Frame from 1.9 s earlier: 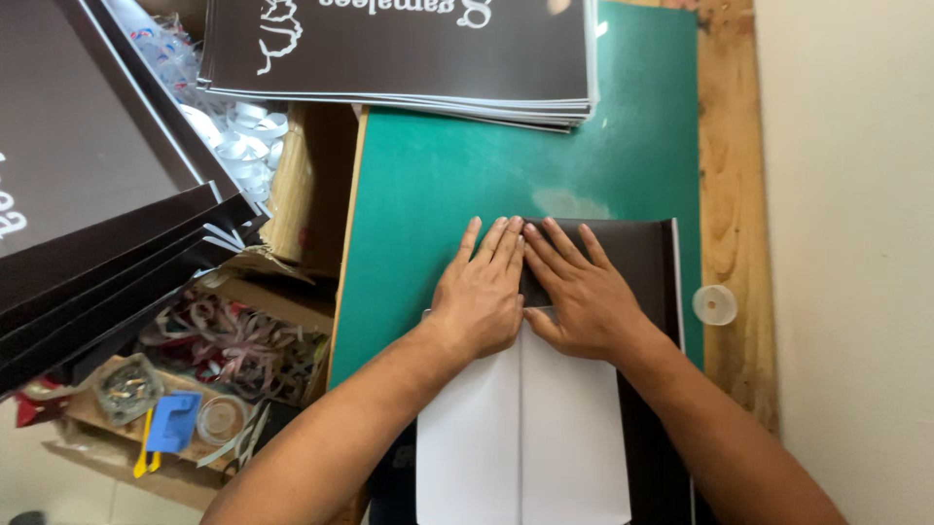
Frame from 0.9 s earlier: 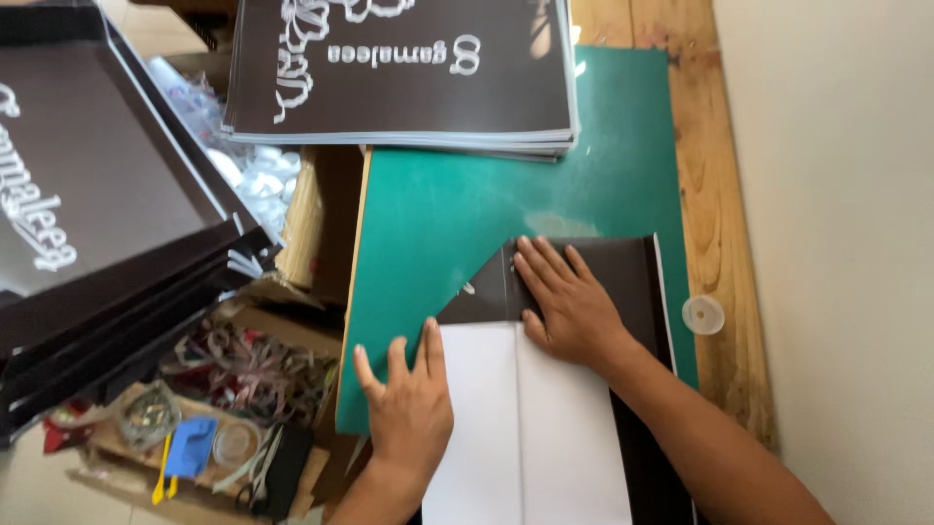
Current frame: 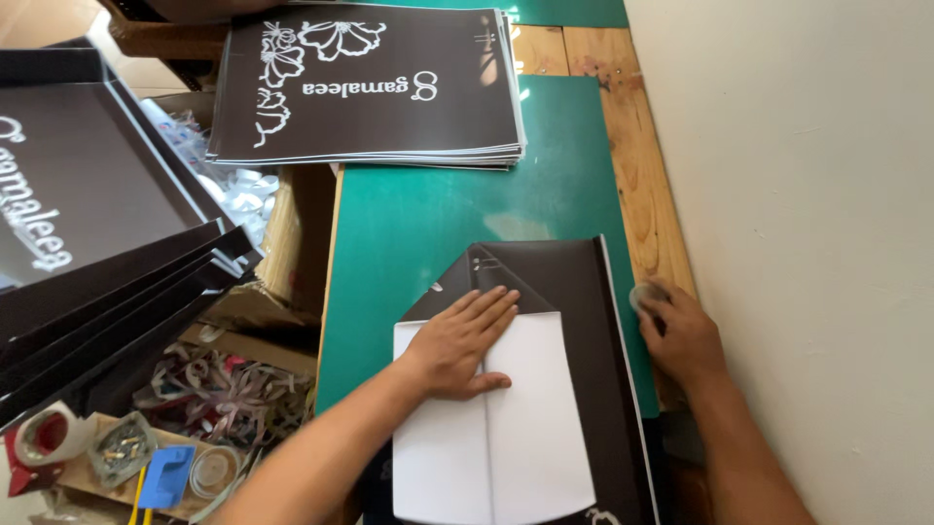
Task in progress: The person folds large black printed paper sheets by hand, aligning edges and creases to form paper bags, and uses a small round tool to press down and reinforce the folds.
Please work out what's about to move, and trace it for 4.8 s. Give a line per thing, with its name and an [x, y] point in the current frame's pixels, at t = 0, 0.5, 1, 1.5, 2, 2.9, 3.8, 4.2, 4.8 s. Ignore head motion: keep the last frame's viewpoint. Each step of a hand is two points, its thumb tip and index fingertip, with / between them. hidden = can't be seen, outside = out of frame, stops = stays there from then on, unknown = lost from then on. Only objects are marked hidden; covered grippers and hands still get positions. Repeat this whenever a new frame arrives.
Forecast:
black printed paper bag: [514, 405] [494, 328] [499, 324] [500, 325] [499, 322] [502, 323] [480, 335] stops
small round translucent tool: [647, 298] [625, 264] [444, 193] [432, 186] [635, 280] [675, 304] [675, 264] stops
left hand: [514, 379]/[510, 299] [474, 326]/[409, 282] [476, 321]/[409, 281] [477, 320]/[413, 278] [473, 323]/[406, 280] [472, 319]/[398, 280] [451, 329]/[375, 295] [448, 328]/[369, 298] [451, 333]/[366, 304]
right hand: [644, 310]/[643, 290] [627, 293]/[616, 271] [451, 229]/[439, 197] [433, 221]/[429, 187] [628, 301]/[622, 279] [663, 314]/[664, 300] [619, 341]/[638, 303] [604, 323]/[635, 281] [547, 469]/[544, 381]

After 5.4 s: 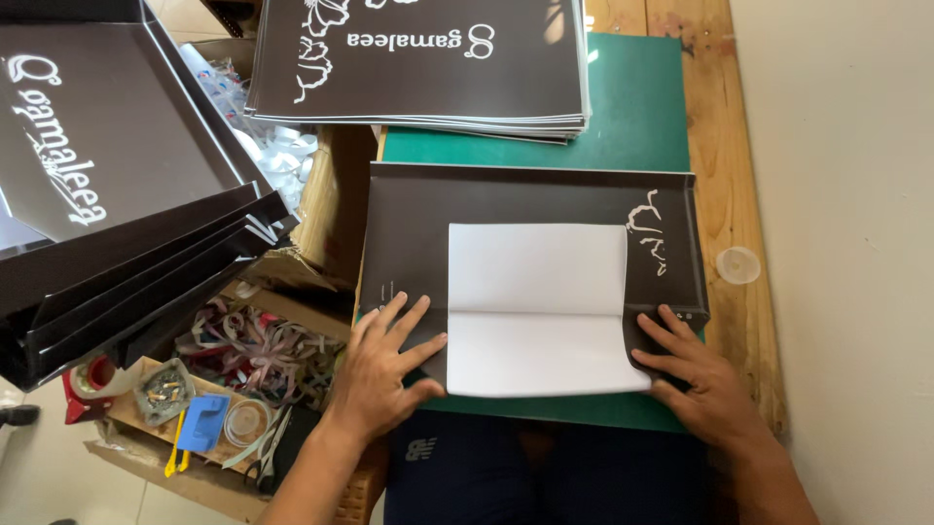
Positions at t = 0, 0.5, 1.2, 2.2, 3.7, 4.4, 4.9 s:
black printed paper bag: [533, 277] [539, 262] [533, 256] [524, 257] [517, 248] [512, 262] [513, 305]
left hand: [449, 387]/[443, 339] [496, 342]/[507, 307] [523, 340]/[520, 292] [532, 349]/[517, 290] [519, 337]/[402, 289] [402, 348]/[319, 301] [493, 443]/[435, 384]
right hand: [655, 383]/[635, 353] [574, 344]/[583, 318] [595, 366]/[595, 327] [554, 381]/[562, 321] [550, 334]/[621, 285] [649, 342]/[686, 300] [618, 432]/[621, 434]

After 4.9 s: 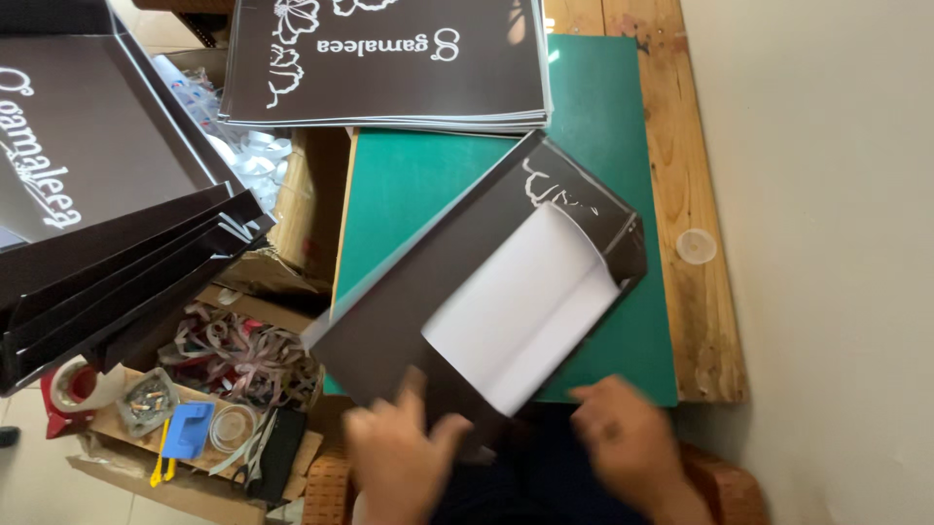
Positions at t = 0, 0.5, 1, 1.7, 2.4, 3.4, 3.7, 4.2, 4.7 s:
black printed paper bag: [482, 292] [512, 374] [519, 376] [516, 364] [516, 353] [513, 375] [507, 375] [522, 376] [568, 322]
small round translucent tool: [696, 246] [696, 246] [696, 246] [696, 246] [696, 246] [696, 246] [696, 246] [686, 249] [584, 298]
left hand: [467, 424]/[409, 371] [406, 332]/[376, 286] [420, 379]/[410, 347] [524, 374]/[490, 301] [521, 364]/[491, 297] [424, 352]/[322, 307] [394, 356]/[318, 305] [475, 339]/[479, 246] [523, 333]/[487, 304]
right hand: [583, 407]/[588, 410] [639, 361]/[618, 334] [624, 368]/[619, 344] [532, 368]/[547, 313] [533, 362]/[551, 313] [609, 339]/[663, 299] [631, 341]/[660, 301] [676, 267]/[699, 240] [580, 319]/[584, 299]

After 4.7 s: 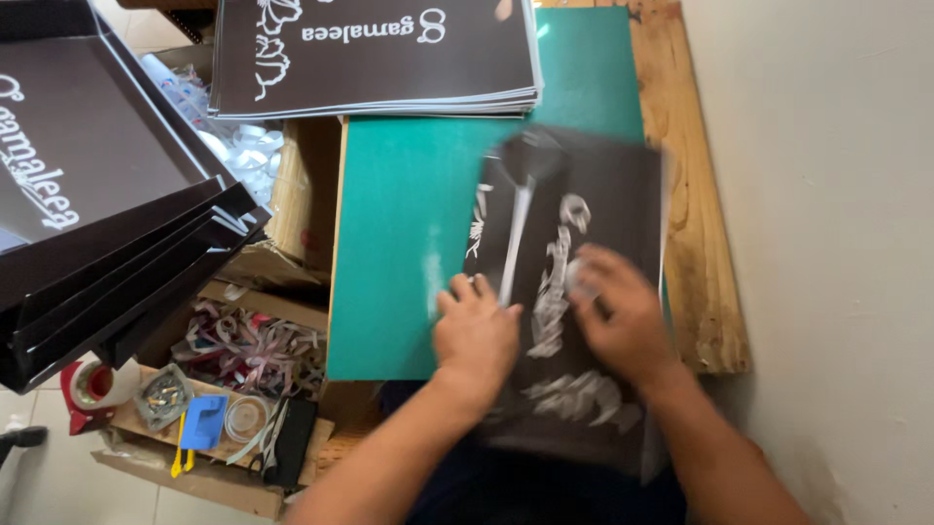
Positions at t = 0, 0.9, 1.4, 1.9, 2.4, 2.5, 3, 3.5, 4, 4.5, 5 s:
black printed paper bag: [566, 299] [569, 267] [560, 263] [562, 260] [561, 263] [561, 263] [567, 258] [569, 260] [573, 249] [570, 239] [568, 237]
small round translucent tool: [581, 274] [556, 355] [547, 232] [546, 175] [546, 158] [546, 185] [558, 348] [563, 393] [578, 321] [677, 386] [652, 369]
left hand: [522, 312]/[485, 285] [525, 288]/[517, 218] [525, 284]/[518, 219] [526, 286]/[518, 220] [526, 285]/[518, 221] [527, 284]/[519, 220] [525, 276]/[518, 212] [529, 274]/[523, 209] [531, 268]/[526, 205] [537, 261]/[530, 198] [537, 258]/[532, 195]
right hand: [576, 294]/[580, 274] [550, 372]/[547, 346] [539, 243]/[535, 221] [537, 184]/[531, 165] [540, 164]/[534, 150] [538, 191]/[535, 177] [550, 364]/[545, 341] [559, 418]/[547, 388] [567, 338]/[570, 313] [673, 400]/[685, 377] [634, 383]/[643, 367]

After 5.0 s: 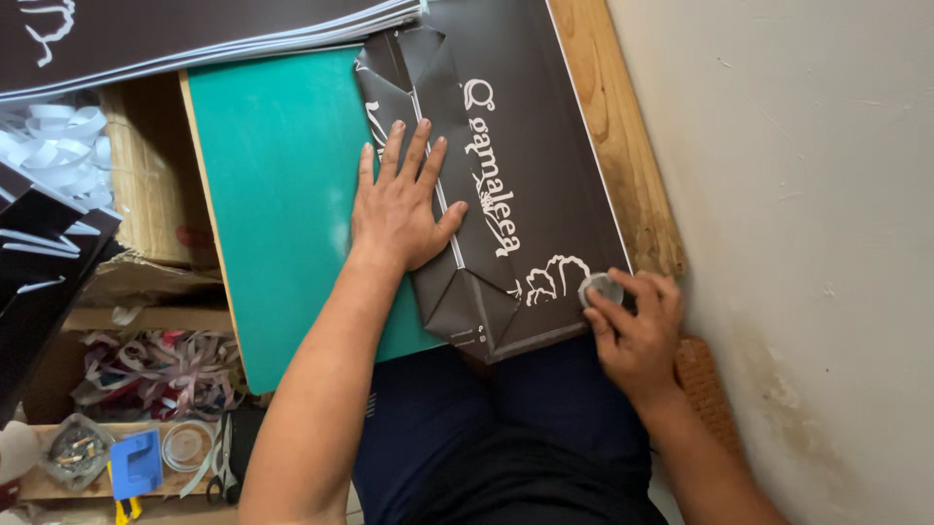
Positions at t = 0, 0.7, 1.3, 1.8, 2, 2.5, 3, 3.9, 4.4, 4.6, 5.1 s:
black printed paper bag: [489, 175] [492, 213] [495, 205] [491, 190] [488, 185] [483, 194] [489, 215] [447, 319] [447, 319] [431, 317] [398, 323]
small round translucent tool: [600, 293] [424, 297] [408, 271] [387, 123] [379, 90] [391, 180] [407, 347] [611, 172] stops
left hand: [462, 206]/[439, 135] [390, 233]/[365, 188] [418, 327]/[343, 295] [421, 320]/[350, 293] [419, 318]/[350, 292] [416, 319]/[347, 289] [361, 255]/[319, 218] [388, 202]/[368, 148] [401, 186]/[362, 143] [402, 193]/[372, 140] [401, 194]/[382, 126]
right hand: [585, 311]/[591, 293] [429, 323]/[410, 304] [412, 297]/[392, 266] [390, 133]/[372, 129] [380, 103]/[367, 100] [399, 198]/[379, 189] [414, 372]/[391, 342] [413, 223]/[391, 186] [437, 198]/[408, 185] [406, 180]/[403, 83] [405, 187]/[438, 108]

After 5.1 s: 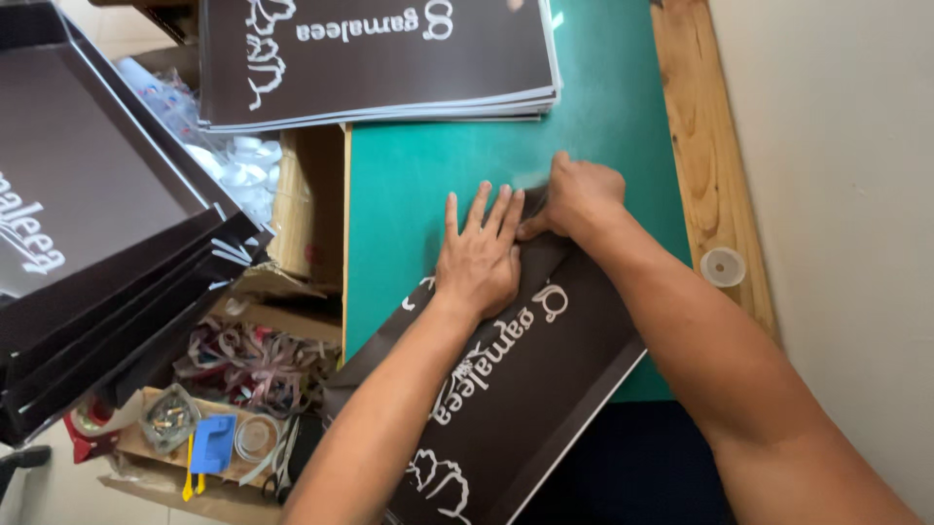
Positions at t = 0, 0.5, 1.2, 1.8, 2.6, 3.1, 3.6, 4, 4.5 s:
black printed paper bag: [489, 365] [492, 362] [492, 355] [488, 361] [488, 366] [492, 358] [491, 360] [474, 365] [452, 363]
small round translucent tool: [722, 267] [722, 267] [722, 267] [722, 267] [722, 267] [722, 267] [722, 267] [722, 267] [738, 280]
left hand: [517, 246]/[516, 186] [519, 248]/[510, 183] [514, 240]/[500, 176] [509, 248]/[518, 197] [517, 239]/[515, 193] [514, 237]/[494, 187] [522, 239]/[522, 199] [525, 236]/[515, 205] [535, 239]/[542, 202]
right hand: [521, 240]/[565, 174] [546, 213]/[562, 190] [540, 301]/[523, 221] [571, 282]/[544, 216] [541, 297]/[532, 230] [544, 296]/[532, 228] [536, 299]/[531, 232] [633, 384]/[639, 317] [728, 304]/[727, 277]

